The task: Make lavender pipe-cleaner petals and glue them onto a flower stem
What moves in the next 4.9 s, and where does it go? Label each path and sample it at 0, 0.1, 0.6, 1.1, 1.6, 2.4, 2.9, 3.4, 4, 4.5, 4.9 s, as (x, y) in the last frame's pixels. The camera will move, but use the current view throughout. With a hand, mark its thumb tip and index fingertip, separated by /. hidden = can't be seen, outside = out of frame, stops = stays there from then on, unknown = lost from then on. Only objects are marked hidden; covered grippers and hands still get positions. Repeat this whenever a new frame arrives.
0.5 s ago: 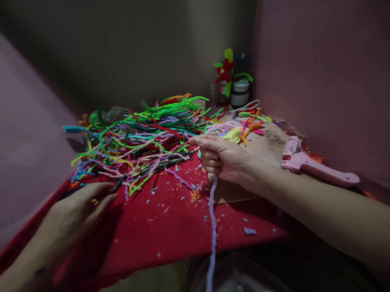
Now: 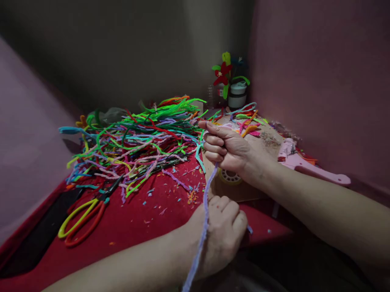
long lavender pipe cleaner: (206, 199) (203, 200) (186, 189) (185, 157) (174, 141) (179, 151) (176, 155) (181, 151) (180, 159) (176, 158) (175, 158)
short lavender pipe-cleaner offcut: (249, 230) (251, 229) (259, 224) stops
left hand: (243, 228)/(239, 224) (258, 239)/(251, 239) (220, 208)/(221, 200) (178, 154)/(178, 154) (173, 143)/(172, 145) (166, 143)/(171, 141) (161, 144)/(157, 142) (172, 145)/(174, 141) (173, 147)/(179, 144) (177, 148)/(176, 147) (170, 144)/(173, 150)
right hand: (206, 123)/(203, 126) (205, 125)/(202, 126) (208, 125)/(211, 128) (204, 141)/(196, 130) (197, 152)/(190, 127) (193, 142)/(187, 146) (192, 143)/(190, 148) (191, 143)/(189, 147) (188, 155)/(184, 161) (184, 163)/(191, 159) (185, 167)/(182, 168)

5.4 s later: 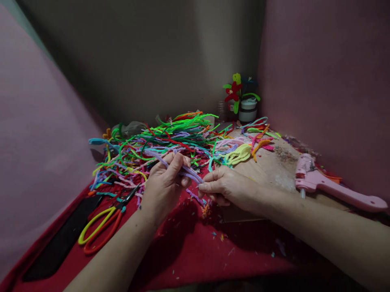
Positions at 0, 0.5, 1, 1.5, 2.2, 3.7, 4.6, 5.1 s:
long lavender pipe cleaner: (188, 171) (179, 166) (177, 168) (177, 168) (180, 166) (196, 173) (194, 173) (197, 175)
left hand: (185, 156)/(188, 166) (195, 166)/(195, 167) (200, 173)/(202, 174) (199, 169)/(197, 179) (193, 166)/(186, 178) (202, 170)/(200, 177) (200, 184)/(197, 190) (196, 181)/(201, 173)
right hand: (198, 189)/(204, 197) (203, 174)/(201, 186) (201, 180)/(206, 188) (204, 181)/(215, 195) (203, 183)/(213, 194) (203, 180)/(205, 185) (206, 185)/(208, 194) (205, 174)/(204, 182)

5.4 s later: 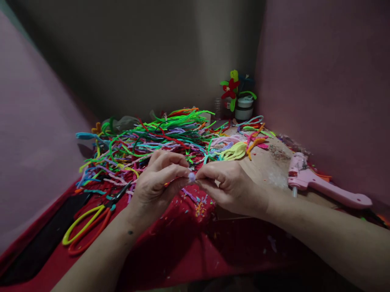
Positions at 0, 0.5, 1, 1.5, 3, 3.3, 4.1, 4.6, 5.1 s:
long lavender pipe cleaner: (191, 176) (189, 170) (188, 172) (195, 180) (206, 169) (205, 168) (196, 168) stops
left hand: (189, 179)/(191, 181) (186, 170)/(183, 177) (190, 178)/(184, 187) (190, 175)/(187, 182) (209, 186)/(206, 192) (207, 188)/(203, 189) (196, 179)/(192, 178) (195, 183)/(195, 185) (196, 183)/(193, 184)
right hand: (199, 182)/(199, 189) (194, 176)/(200, 184) (195, 173)/(188, 171) (194, 184)/(198, 196) (201, 164)/(208, 169) (202, 162)/(209, 167) (197, 175)/(204, 177) (198, 176)/(206, 178) (196, 177)/(201, 180)

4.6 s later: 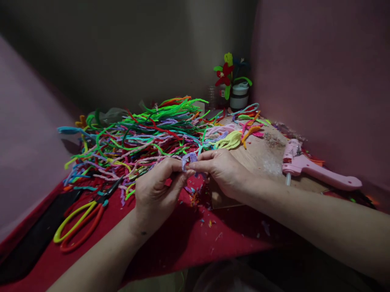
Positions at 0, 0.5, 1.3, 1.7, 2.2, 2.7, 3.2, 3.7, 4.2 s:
left hand: (187, 175)/(187, 176) (188, 174)/(185, 175) (195, 170)/(190, 176) (198, 170)/(192, 159) (193, 178)/(193, 164) (196, 172)/(193, 180) (197, 175)/(199, 175) (189, 165)/(186, 173) (188, 164)/(185, 174)
right hand: (190, 168)/(199, 169) (187, 168)/(194, 171) (188, 166)/(197, 169) (188, 165)/(194, 171) (191, 164)/(193, 166) (192, 165)/(194, 165) (191, 155)/(198, 163) (191, 160)/(192, 165) (188, 162)/(195, 161)

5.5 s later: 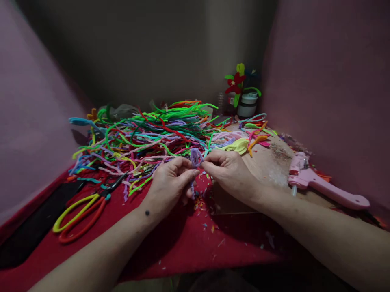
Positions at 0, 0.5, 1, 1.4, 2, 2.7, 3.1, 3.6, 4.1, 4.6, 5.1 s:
long lavender pipe cleaner: (196, 159) (198, 161) (200, 165) (201, 169) (202, 160) (193, 154) (191, 163) (193, 167) (195, 163) (197, 161) (198, 168)
left hand: (201, 170)/(196, 169) (203, 171)/(200, 170) (206, 174)/(198, 177) (206, 177)/(200, 181) (202, 172)/(203, 172) (197, 164)/(193, 169) (194, 163)/(194, 164) (196, 165)/(193, 172) (197, 162)/(195, 167) (197, 161)/(196, 164) (200, 171)/(198, 168)
right hand: (206, 164)/(210, 174) (205, 168)/(205, 177) (202, 157)/(205, 164) (199, 163)/(203, 169) (198, 151)/(205, 157) (190, 158)/(189, 165) (187, 174)/(194, 181) (191, 173)/(194, 182) (196, 168)/(198, 179) (197, 166)/(201, 176) (203, 172)/(200, 180)

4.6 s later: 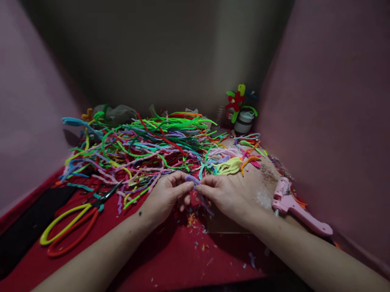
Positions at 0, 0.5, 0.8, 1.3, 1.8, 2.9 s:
long lavender pipe cleaner: (194, 182) (195, 188) (194, 189) (196, 186) (198, 198) (199, 191)
left hand: (195, 183)/(193, 184) (196, 192)/(194, 188) (197, 194)/(196, 190) (198, 186)/(201, 186) (201, 192)/(200, 199) (198, 183)/(196, 184)
right hand: (195, 187)/(197, 198) (199, 192)/(195, 199) (196, 193)/(199, 198) (195, 192)/(199, 196) (195, 202)/(195, 203) (197, 199)/(197, 201)

